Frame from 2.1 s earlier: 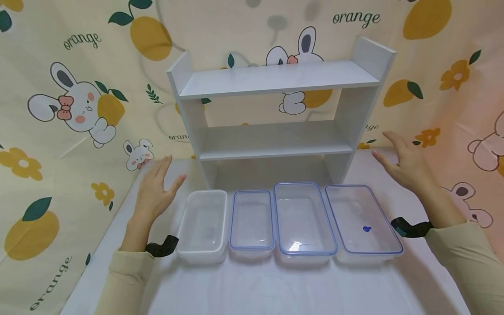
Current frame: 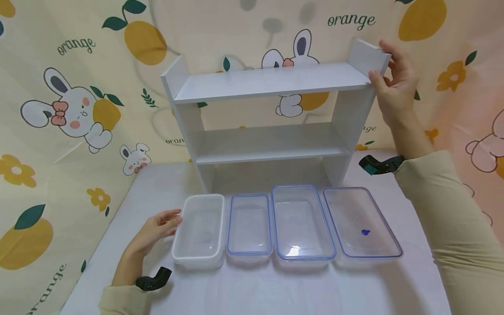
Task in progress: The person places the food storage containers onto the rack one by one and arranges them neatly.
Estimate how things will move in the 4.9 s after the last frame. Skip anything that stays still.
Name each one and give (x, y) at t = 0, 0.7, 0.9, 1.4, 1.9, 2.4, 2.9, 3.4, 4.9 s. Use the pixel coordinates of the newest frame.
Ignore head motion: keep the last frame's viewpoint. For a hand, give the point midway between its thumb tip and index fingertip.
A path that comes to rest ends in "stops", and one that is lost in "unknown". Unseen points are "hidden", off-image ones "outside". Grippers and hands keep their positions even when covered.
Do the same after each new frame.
clear container with white lid: (200, 230) (200, 230) (200, 230) (199, 229) (197, 226) (195, 220) (195, 213) (199, 210) (210, 187)
left hand: (186, 215) (189, 224) (188, 226) (189, 229) (186, 224) (184, 217) (183, 212) (185, 208) (193, 187)

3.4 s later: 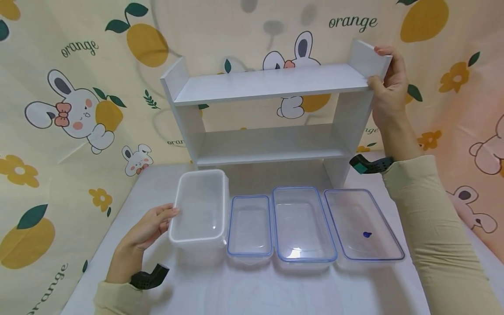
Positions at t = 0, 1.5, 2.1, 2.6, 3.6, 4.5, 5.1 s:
clear container with white lid: (200, 211) (211, 188) (219, 178) (224, 166) (227, 145) (225, 122) (223, 110)
left hand: (186, 209) (194, 188) (200, 176) (204, 162) (203, 138) (197, 110) (194, 95)

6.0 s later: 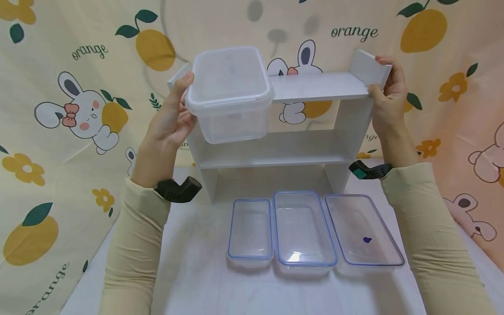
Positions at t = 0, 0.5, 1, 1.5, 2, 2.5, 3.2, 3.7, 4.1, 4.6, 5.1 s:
clear container with white lid: (231, 93) (236, 88) (255, 83) (270, 78) (276, 75) (279, 73) (306, 71) (320, 69) stops
left hand: (200, 78) (207, 72) (226, 67) (235, 66) (245, 74) (263, 92) (288, 92) (303, 91) (299, 95) (295, 107) (305, 114)

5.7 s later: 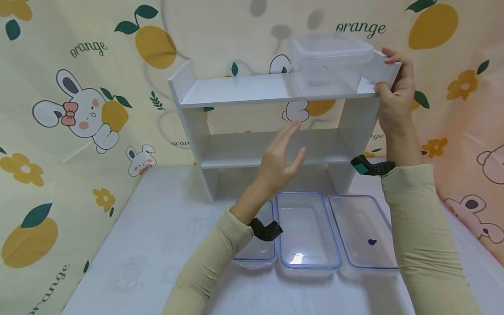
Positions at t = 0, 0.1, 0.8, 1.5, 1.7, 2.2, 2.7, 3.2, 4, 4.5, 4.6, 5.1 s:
small container with blue-rimmed lid: (257, 238) (257, 238) (257, 238) (257, 238) (257, 238) (257, 238) (257, 238) (257, 238) (252, 232) (253, 231) (253, 231) (251, 226)
left hand: (306, 137) (303, 143) (284, 182) (256, 198) (251, 199) (242, 200) (238, 209) (242, 215) (242, 234) (243, 236) (243, 236) (240, 232)

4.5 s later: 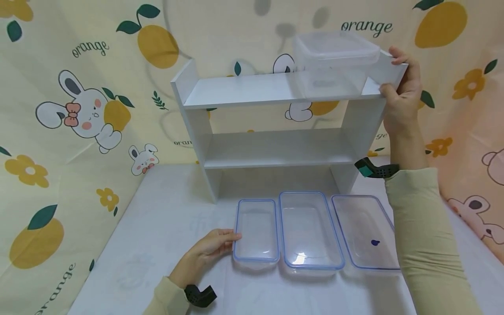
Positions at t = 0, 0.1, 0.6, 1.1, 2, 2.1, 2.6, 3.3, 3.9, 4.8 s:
small container with blue-rimmed lid: (257, 233) (256, 232) (255, 228) (253, 222) (255, 210) (256, 210) (253, 202) (251, 190) (249, 180) (249, 166)
left hand: (246, 236) (246, 237) (243, 232) (241, 226) (241, 215) (240, 214) (237, 207) (232, 193) (229, 182) (227, 168)

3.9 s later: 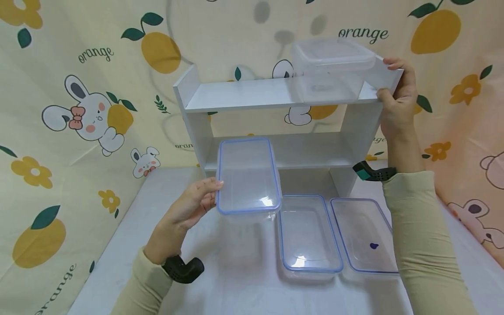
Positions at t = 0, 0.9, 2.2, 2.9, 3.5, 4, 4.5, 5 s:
small container with blue-rimmed lid: (248, 181) (248, 168) (244, 142) (245, 130) (249, 119) (248, 113) (248, 106) (250, 104)
left hand: (229, 184) (227, 169) (220, 144) (218, 130) (220, 120) (220, 112) (220, 105) (222, 102)

